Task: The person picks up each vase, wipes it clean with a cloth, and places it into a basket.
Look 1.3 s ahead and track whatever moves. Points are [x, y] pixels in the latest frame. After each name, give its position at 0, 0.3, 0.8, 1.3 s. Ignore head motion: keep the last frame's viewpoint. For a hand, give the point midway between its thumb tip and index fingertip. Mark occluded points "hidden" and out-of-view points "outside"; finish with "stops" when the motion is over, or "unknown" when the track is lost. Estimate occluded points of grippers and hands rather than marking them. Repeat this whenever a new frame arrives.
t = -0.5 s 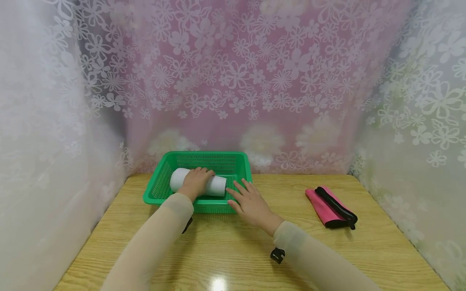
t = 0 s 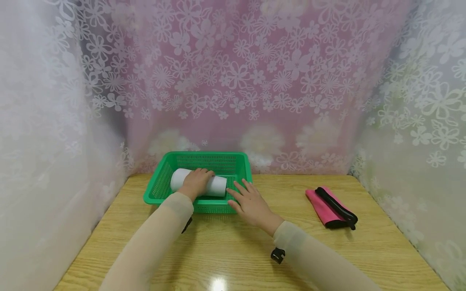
left hand: [217, 183] [215, 181] [207, 181] [207, 180]

